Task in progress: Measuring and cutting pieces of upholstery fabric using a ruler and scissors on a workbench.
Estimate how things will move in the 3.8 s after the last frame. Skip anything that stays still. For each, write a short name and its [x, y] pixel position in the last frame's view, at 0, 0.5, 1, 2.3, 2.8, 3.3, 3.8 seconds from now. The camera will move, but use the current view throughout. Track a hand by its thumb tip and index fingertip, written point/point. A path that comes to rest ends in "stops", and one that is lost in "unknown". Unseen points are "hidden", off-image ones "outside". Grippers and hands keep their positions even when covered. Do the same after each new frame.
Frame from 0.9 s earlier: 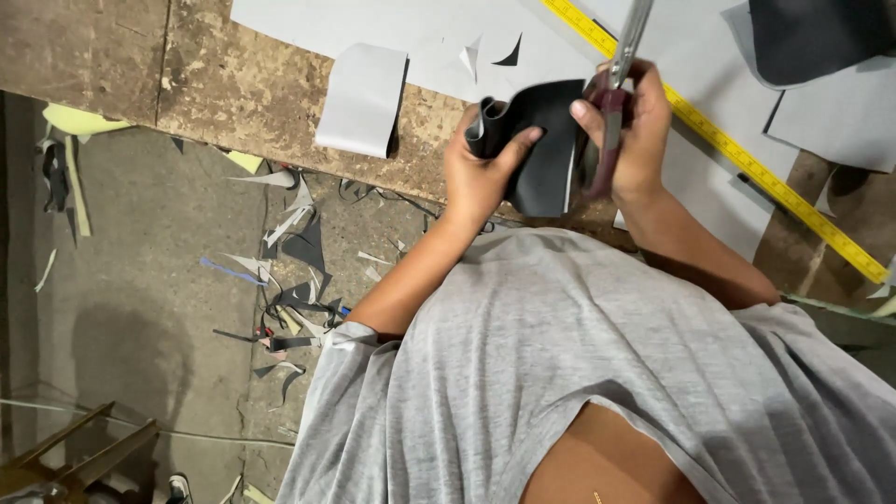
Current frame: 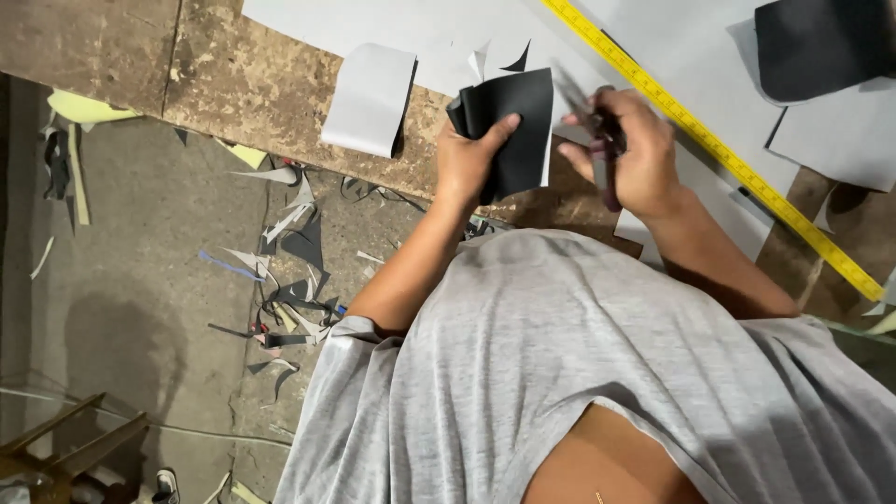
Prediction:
folded black upholstery fabric piece: [507, 132] [512, 118] [516, 117] [500, 149] [497, 159] [528, 149] [545, 127]
scissors with maroon handles: [595, 132] [573, 144] [572, 150] [575, 145] [574, 151] [613, 134] [602, 108]
left hand: [514, 117]/[496, 105] [509, 110]/[476, 95] [514, 109]/[480, 94] [506, 139]/[488, 87] [512, 150]/[489, 99] [527, 145]/[509, 120] [561, 149]/[507, 67]
right hand: [557, 146]/[592, 106] [556, 163]/[557, 136] [552, 169]/[554, 142] [554, 193]/[558, 145] [548, 181]/[567, 134] [606, 156]/[618, 139] [601, 141]/[591, 133]

